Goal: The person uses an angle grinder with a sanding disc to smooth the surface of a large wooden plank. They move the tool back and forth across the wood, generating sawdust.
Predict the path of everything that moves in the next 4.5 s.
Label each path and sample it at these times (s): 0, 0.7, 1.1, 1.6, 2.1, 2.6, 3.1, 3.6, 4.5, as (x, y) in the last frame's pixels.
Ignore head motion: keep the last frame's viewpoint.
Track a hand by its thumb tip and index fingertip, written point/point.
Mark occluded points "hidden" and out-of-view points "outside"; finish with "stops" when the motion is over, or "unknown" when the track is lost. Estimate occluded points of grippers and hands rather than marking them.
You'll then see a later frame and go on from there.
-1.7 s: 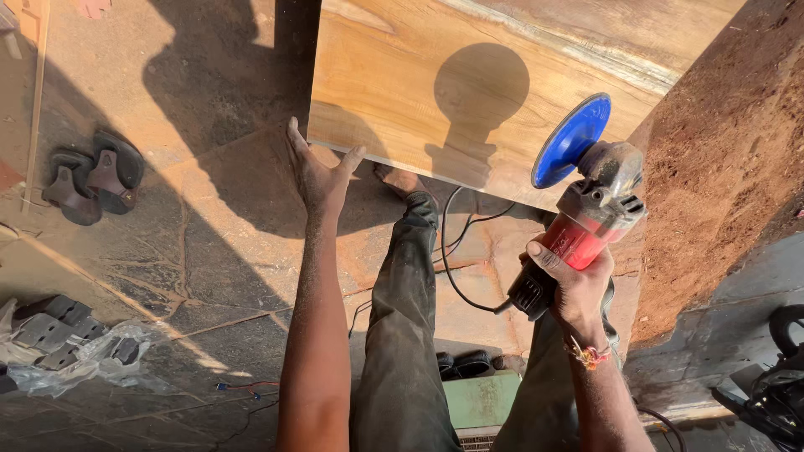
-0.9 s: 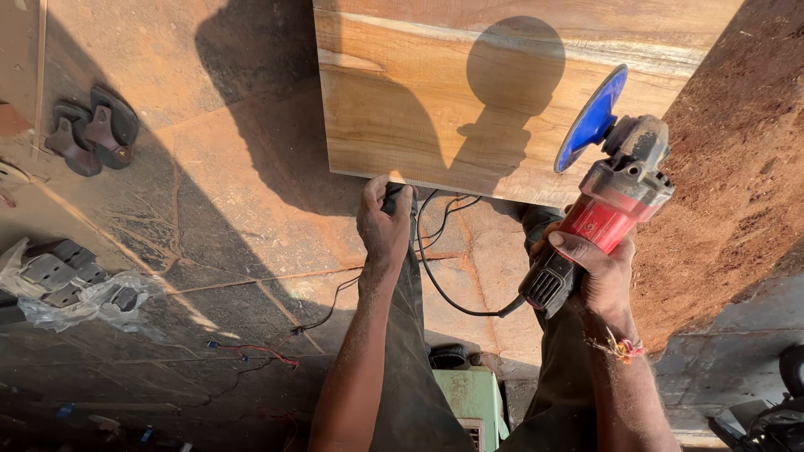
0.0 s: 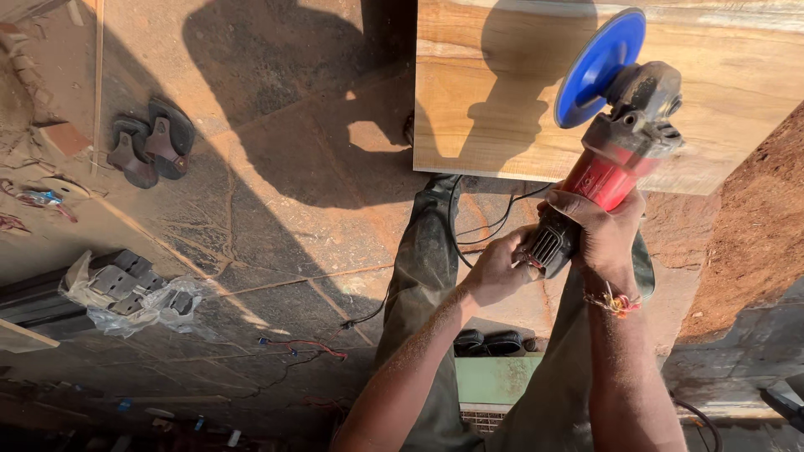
red angle grinder with blue sanding disc: (616, 148) (529, 81) (577, 87) (564, 117) (713, 136) (604, 123) (524, 122) (686, 149) (693, 104)
left hand: (539, 273)/(543, 230) (546, 126)/(543, 116) (579, 140)/(567, 122) (581, 161)/(578, 139) (709, 185)/(690, 166) (613, 166)/(595, 151) (540, 167)/(538, 151) (690, 198)/(681, 173) (693, 157)/(681, 130)
right hand: (556, 197)/(568, 183) (510, 117)/(551, 104) (531, 121)/(581, 109) (546, 152)/(608, 116) (662, 153)/(710, 151) (564, 149)/(607, 138) (507, 163)/(549, 133) (652, 177)/(712, 163) (666, 146)/(735, 119)

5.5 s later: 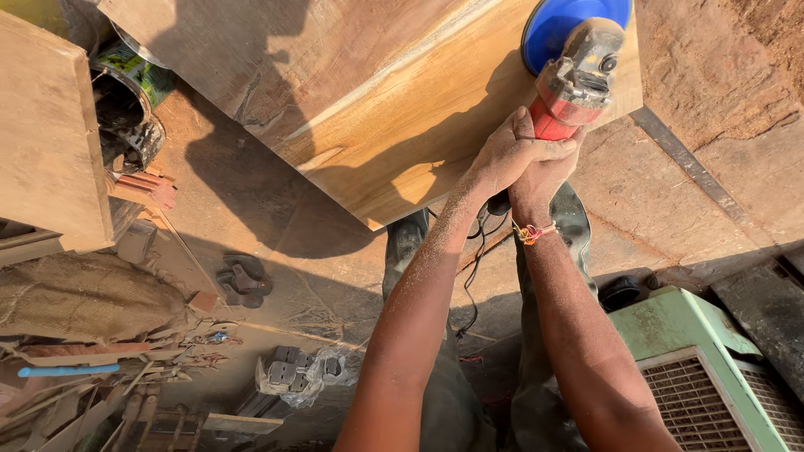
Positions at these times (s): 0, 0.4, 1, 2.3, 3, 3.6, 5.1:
red angle grinder with blue sanding disc: (572, 90) (424, 42) (312, 117) (233, 75) outside (208, 42) outside
left hand: (567, 145)/(546, 123) (442, 92)/(436, 71) (347, 144)/(350, 125) (274, 97)/(291, 74) outside (254, 55)/(267, 31) outside
right hand: (521, 110)/(560, 104) (388, 83)/(433, 66) (323, 151)/(337, 109) (274, 102)/(255, 51) (373, 13)/outside (254, 61)/(232, 4) outside

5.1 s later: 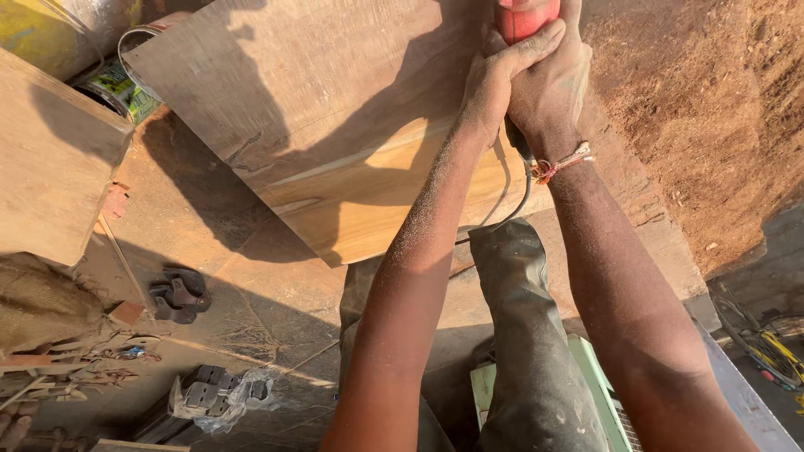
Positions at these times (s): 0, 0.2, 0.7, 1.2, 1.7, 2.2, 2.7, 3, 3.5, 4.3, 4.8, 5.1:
red angle grinder with blue sanding disc: (526, 13) (540, 44) (569, 138) (417, 155) (489, 113) (517, 105) (460, 73) (532, 63) (355, 95) (556, 52) (412, 55) (551, 47)
left hand: (556, 22)/(518, 17) (560, 85)/(539, 66) (569, 185)/(551, 154) (438, 188)/(440, 169) (513, 150)/(513, 135) (521, 151)/(511, 129) (484, 105)/(500, 87) (555, 90)/(540, 69) (396, 120)/(406, 99) (565, 83)/(559, 77) (431, 75)/(447, 55) (571, 60)/(581, 54)
right hand: (500, 36)/(550, 3) (500, 72)/(549, 56) (538, 160)/(567, 138) (408, 190)/(437, 164) (466, 147)/(510, 121) (472, 130)/(516, 121) (451, 106)/(485, 69) (497, 87)/(552, 62) (388, 128)/(401, 88) (523, 64)/(582, 37) (402, 80)/(433, 46) (512, 55)/(567, 29)

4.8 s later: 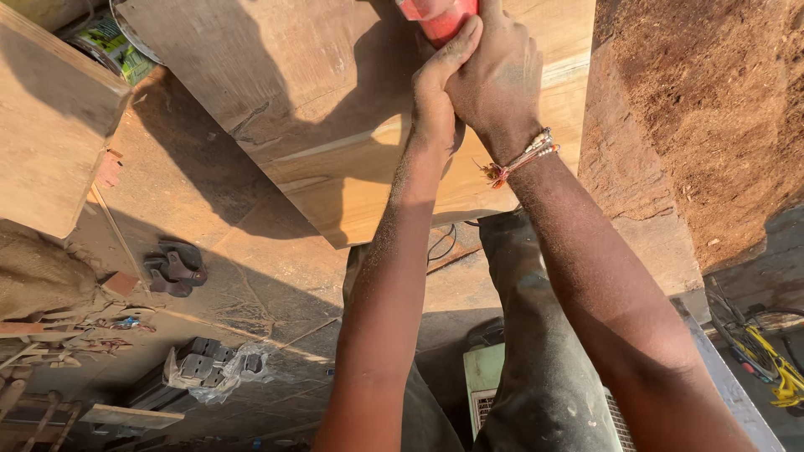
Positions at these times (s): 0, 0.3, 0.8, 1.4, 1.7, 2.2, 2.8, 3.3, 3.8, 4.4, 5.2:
red angle grinder with blue sanding disc: (440, 11) (597, 12) (576, 30) (608, 16) (538, 26) (412, 67) (347, 69) (453, 42) (287, 69) (245, 159) (387, 163)
left hand: (458, 37)/(476, 16) (620, 29)/(626, 25) (599, 75)/(580, 53) (628, 39)/(603, 8) (557, 71)/(553, 62) (428, 101)/(445, 91) (366, 75)/(385, 55) (464, 42)/(483, 27) (301, 82)/(319, 60) (280, 179)/(282, 155) (406, 209)/(404, 195)
right hand: (427, 40)/(467, 1) (555, 17)/outside (540, 66)/(595, 45) (562, 15)/(617, 1) (493, 57)/(545, 43) (383, 94)/(425, 74) (339, 81)/(359, 71) (440, 42)/(461, 38) (280, 85)/(304, 69) (269, 188)/(264, 150) (352, 199)/(377, 176)

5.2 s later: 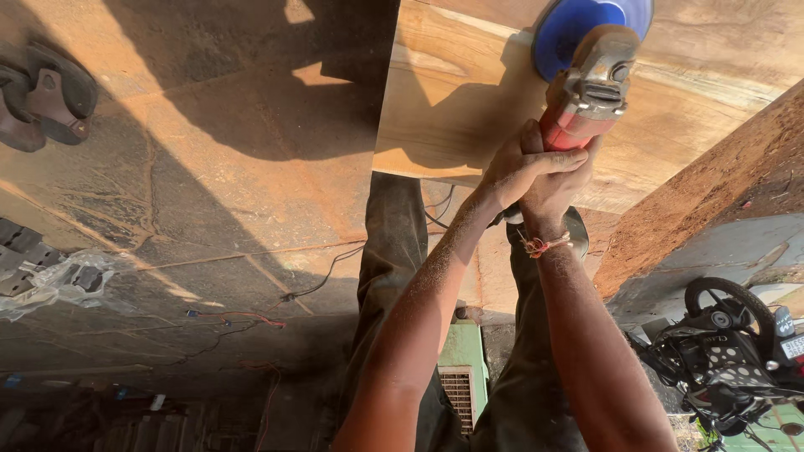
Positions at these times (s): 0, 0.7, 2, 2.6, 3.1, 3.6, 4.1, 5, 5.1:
red angle grinder with blue sanding disc: (588, 98) (565, 42) (635, 46) (583, 14) (629, 3) (769, 26) outside outside (786, 11)
left hand: (572, 162)/(552, 147) (578, 95)/(570, 78) (642, 97)/(633, 86) (595, 64)/(587, 50) (645, 56)/(626, 33) (775, 77)/(719, 54) outside outside/(752, 61) (764, 64)/(733, 54)
right hand: (526, 128)/(572, 109) (525, 76)/(584, 51) (596, 78)/(655, 57) (546, 50)/(608, 20) (592, 30)/(665, 6) (714, 26)/(768, 19) outside (751, 39)/outside (700, 39)/(786, 27)

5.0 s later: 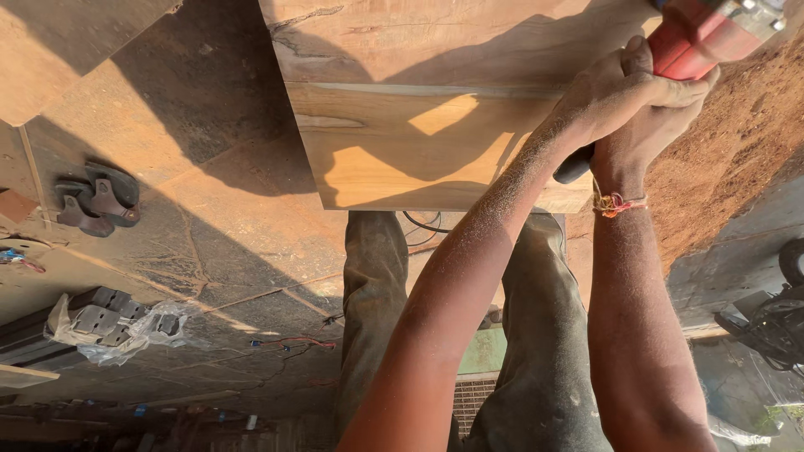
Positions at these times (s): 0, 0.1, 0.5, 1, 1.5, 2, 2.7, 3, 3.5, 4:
red angle grinder with blue sanding disc: (701, 31) (651, 29) outside outside outside (621, 26) (628, 81) (700, 121) (680, 184) (597, 220)
left hand: (681, 98)/(647, 71) (630, 87)/(623, 70) outside (542, 20)/(550, 8) (606, 36)/outside outside (647, 106)/(623, 80) (714, 141)/(677, 120) (676, 224)/(650, 194) (590, 258)/(573, 230)
right hand: (635, 54)/(707, 45) (579, 66)/(663, 39) outside (486, 13)/outside (549, 2)/outside outside (599, 95)/(660, 66) (681, 113)/(726, 106) (641, 191)/(673, 191) (567, 237)/(597, 232)

